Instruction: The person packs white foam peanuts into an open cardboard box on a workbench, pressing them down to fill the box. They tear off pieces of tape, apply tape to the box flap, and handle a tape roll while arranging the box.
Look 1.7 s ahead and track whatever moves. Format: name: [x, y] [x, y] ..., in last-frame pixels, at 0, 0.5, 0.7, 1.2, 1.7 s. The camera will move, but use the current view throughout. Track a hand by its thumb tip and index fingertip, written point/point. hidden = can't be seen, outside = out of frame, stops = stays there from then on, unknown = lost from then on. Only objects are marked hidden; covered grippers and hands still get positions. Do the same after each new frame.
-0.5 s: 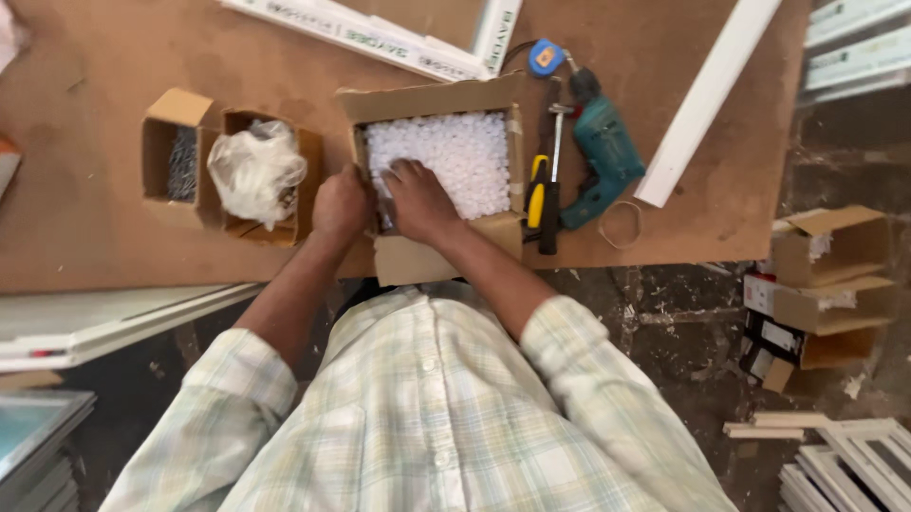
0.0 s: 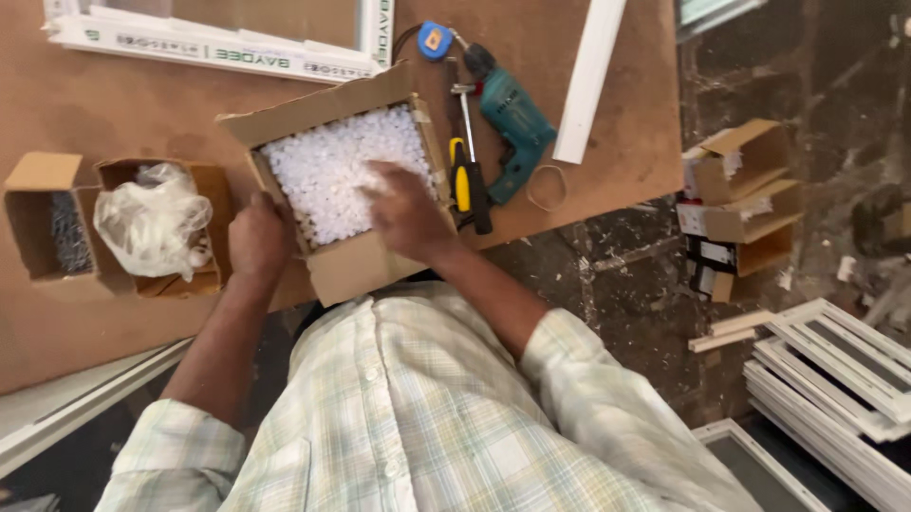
cardboard box of white foam peanuts: [350, 182] [351, 185] [346, 190] [323, 203] [334, 189]
beige tape roll: [548, 186] [562, 195] [512, 189] [506, 171] [495, 183]
left hand: [287, 194]/[272, 202] [294, 212]/[255, 200] [287, 210]/[236, 174] [257, 257]/[240, 235] [258, 251]/[257, 244]
right hand: [375, 210]/[360, 191] [554, 213]/[561, 204] [546, 207]/[533, 205] [544, 195]/[529, 159] [507, 203]/[511, 172]

